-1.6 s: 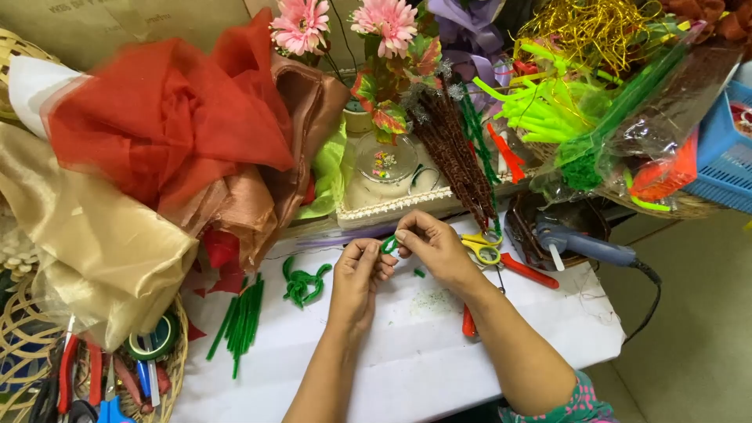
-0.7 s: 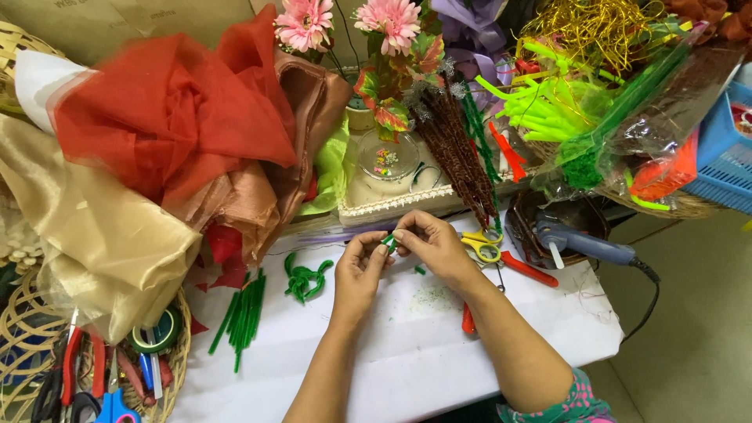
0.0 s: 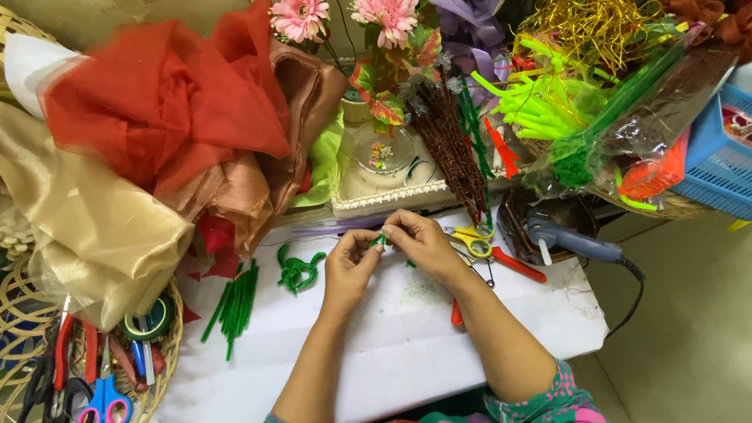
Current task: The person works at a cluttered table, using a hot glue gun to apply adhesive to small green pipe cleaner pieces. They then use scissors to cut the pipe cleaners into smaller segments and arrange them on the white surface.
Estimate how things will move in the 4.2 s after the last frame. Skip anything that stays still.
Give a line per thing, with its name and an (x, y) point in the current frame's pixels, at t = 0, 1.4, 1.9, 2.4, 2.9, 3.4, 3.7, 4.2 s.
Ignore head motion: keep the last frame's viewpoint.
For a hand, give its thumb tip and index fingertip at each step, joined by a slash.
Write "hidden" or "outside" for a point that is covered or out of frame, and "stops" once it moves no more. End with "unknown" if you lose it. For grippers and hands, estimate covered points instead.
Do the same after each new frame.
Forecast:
small green pipe cleaner loop: (380, 240) (370, 238) (378, 244) (402, 268) (397, 261) (392, 255) stops
left hand: (380, 246)/(378, 236) (370, 245)/(368, 242) (376, 252)/(377, 249) (396, 266)/(399, 262) (390, 256)/(395, 256) (384, 257)/(391, 251) (384, 257)/(390, 252) (383, 257)/(385, 251)
right hand: (385, 227)/(383, 234) (508, 323)/(508, 318) (493, 324)/(493, 312) (409, 262)/(409, 246) (401, 265)/(405, 265) (439, 314)/(434, 306) (595, 280)/(602, 259) (558, 251)/(570, 232)

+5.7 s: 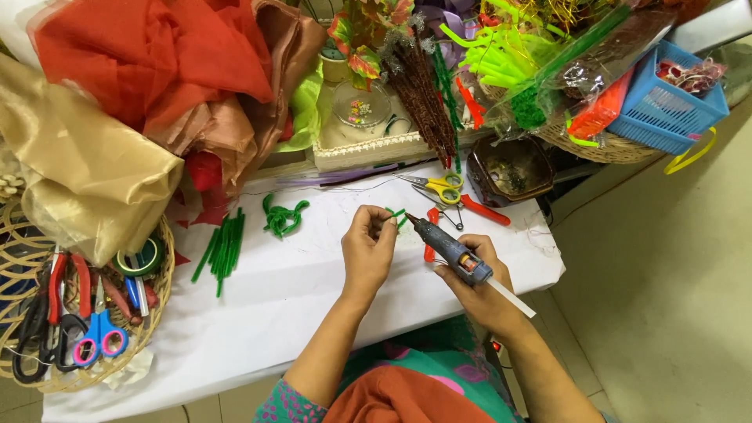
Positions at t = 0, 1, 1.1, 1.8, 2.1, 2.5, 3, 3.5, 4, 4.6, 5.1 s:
right hand: (439, 265)/(459, 247) (436, 270)/(460, 252) (436, 269)/(460, 251) (434, 269)/(457, 253) (433, 270)/(458, 254) (437, 268)/(460, 256) (436, 265)/(451, 265) stops

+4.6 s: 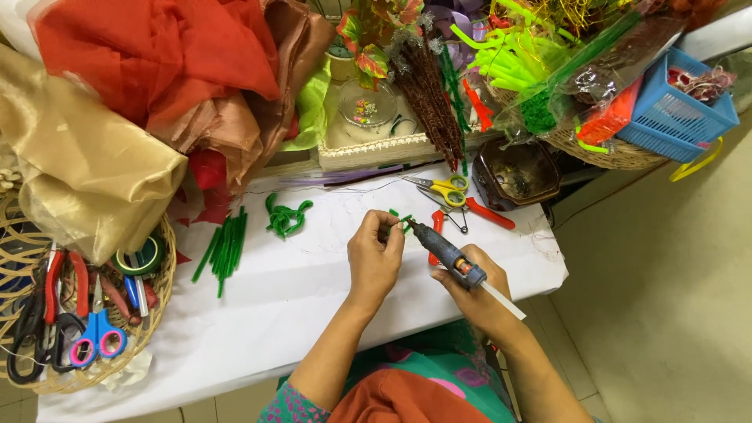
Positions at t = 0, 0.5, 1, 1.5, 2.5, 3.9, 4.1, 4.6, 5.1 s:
small green pipe cleaner loop: (405, 222) (404, 222) (400, 217) (386, 187) (365, 183) (373, 185) (367, 186) (360, 189) (364, 197)
blue-grey hot glue gun: (450, 255) (451, 251) (481, 238) (556, 191) (532, 182) stops
yellow-handled scissors: (443, 187) (443, 187) (443, 187) (443, 187) (443, 187) (443, 187) (443, 187) (443, 187) (425, 189)
left hand: (397, 227)/(397, 226) (395, 226)/(395, 225) (389, 223)/(390, 221) (379, 191)/(378, 187) (360, 187)/(360, 184) (364, 189)/(368, 184) (359, 186)/(362, 181) (366, 195)/(360, 182) (365, 200)/(365, 191)
right hand: (433, 273)/(455, 272) (434, 269)/(458, 269) (454, 255)/(470, 252) (549, 217)/(559, 192) (562, 197)/(563, 164) (373, 192)/(377, 200) (374, 191)/(376, 193) (395, 176)/(397, 172) (418, 196)/(419, 178)

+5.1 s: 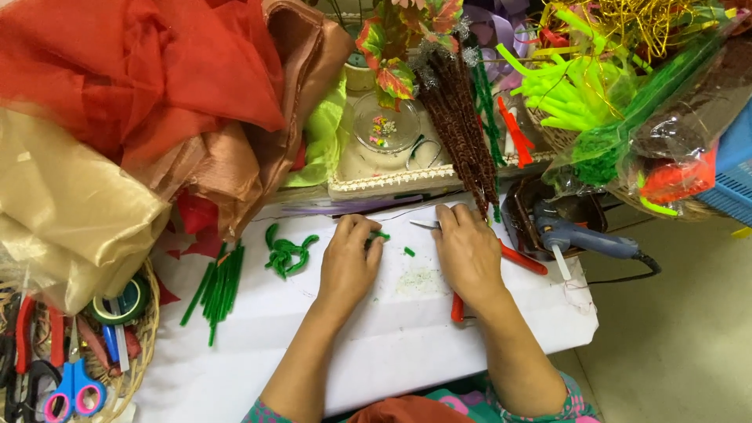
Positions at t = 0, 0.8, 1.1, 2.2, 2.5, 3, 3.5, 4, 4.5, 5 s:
yellow-handled scissors: (447, 228) (411, 228) (402, 234) (397, 231) (400, 230) (403, 223) (406, 221) (403, 226) (415, 221) (406, 231)
right hand: (438, 234)/(441, 214) (424, 213)/(420, 210) (416, 219)/(413, 217) (406, 218)/(407, 222) (409, 219)/(408, 221) (411, 216)/(409, 215) (420, 213)/(416, 211) (414, 219)/(412, 217) (429, 213)/(424, 210) (411, 221)/(414, 223)

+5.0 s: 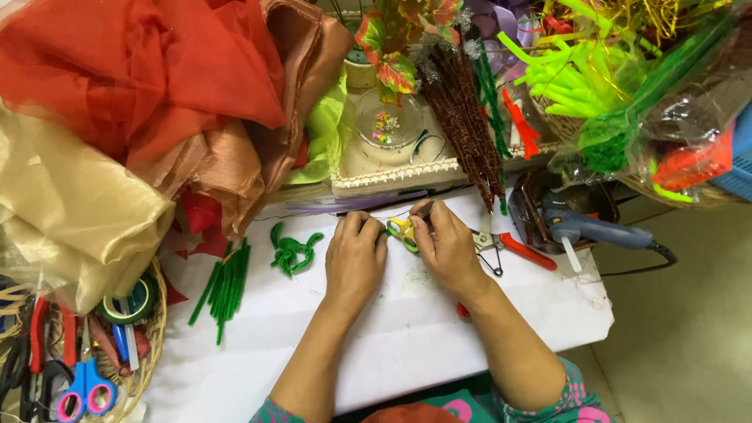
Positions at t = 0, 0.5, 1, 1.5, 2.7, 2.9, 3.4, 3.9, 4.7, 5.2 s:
yellow-handled scissors: (409, 226) (417, 221) (407, 227) (418, 221) (424, 227) (427, 225) (411, 231) (405, 231) (415, 222) (405, 229)
right hand: (414, 217)/(418, 219) (428, 210)/(427, 209) (412, 219)/(411, 216) (430, 212)/(424, 211) (432, 212)/(428, 215) (443, 209)/(436, 210) (418, 218)/(416, 217) (411, 222)/(411, 221) (425, 213)/(422, 212) (411, 220)/(411, 222)

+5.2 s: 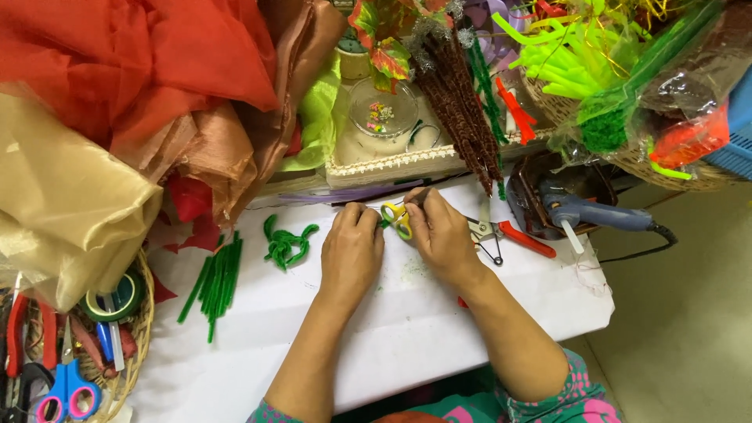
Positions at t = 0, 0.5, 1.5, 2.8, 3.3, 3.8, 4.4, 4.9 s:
yellow-handled scissors: (403, 214) (408, 211) (402, 212) (425, 216) (420, 220) stops
left hand: (376, 230)/(377, 224) (373, 233)/(376, 221) (375, 228)/(375, 224) (372, 223)/(373, 206) (384, 227)/(391, 215) (385, 225)/(388, 214) (364, 211)/(367, 210) (371, 213)/(374, 211)
right hand: (410, 204)/(409, 207) (414, 201)/(413, 202) (412, 205)/(413, 206) (420, 197)/(429, 180) (435, 190)/(434, 194) (436, 191)/(431, 205) (410, 200)/(410, 201) (401, 213)/(400, 213)

